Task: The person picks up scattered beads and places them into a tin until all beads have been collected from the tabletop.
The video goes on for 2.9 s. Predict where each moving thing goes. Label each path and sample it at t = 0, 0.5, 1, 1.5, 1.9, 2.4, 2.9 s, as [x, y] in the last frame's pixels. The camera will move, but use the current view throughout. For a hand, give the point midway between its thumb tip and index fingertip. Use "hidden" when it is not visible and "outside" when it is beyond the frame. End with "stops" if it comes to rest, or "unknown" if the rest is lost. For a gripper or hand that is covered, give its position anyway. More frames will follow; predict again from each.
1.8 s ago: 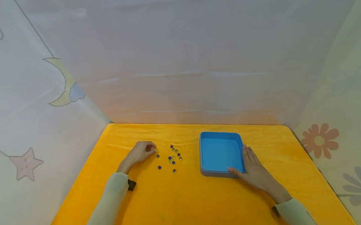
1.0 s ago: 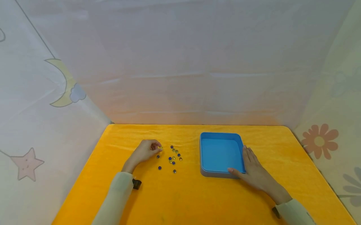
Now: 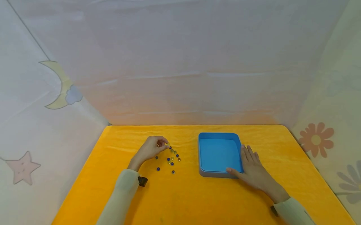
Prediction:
green glass bead: [169, 145] [174, 144] [181, 141] [190, 138] [199, 137] [207, 137] [214, 137]
left hand: [172, 147] [178, 145] [186, 143] [194, 140] [203, 139] [211, 140] [219, 139]

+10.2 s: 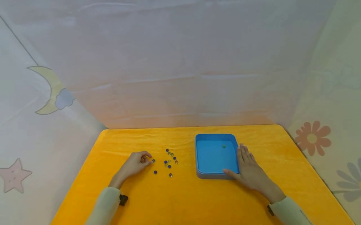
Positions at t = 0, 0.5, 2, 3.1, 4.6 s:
dark blue glass bead: [153, 161] [153, 161] [154, 161] [155, 159] [163, 152]
left hand: [155, 161] [156, 163] [157, 163] [159, 162] [167, 156]

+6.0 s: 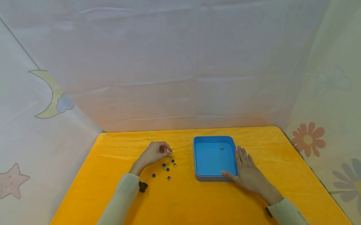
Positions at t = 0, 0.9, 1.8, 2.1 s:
dark blue glass bead: [170, 151] [184, 148] [203, 144] [207, 143]
left hand: [175, 154] [188, 151] [207, 148] [212, 147]

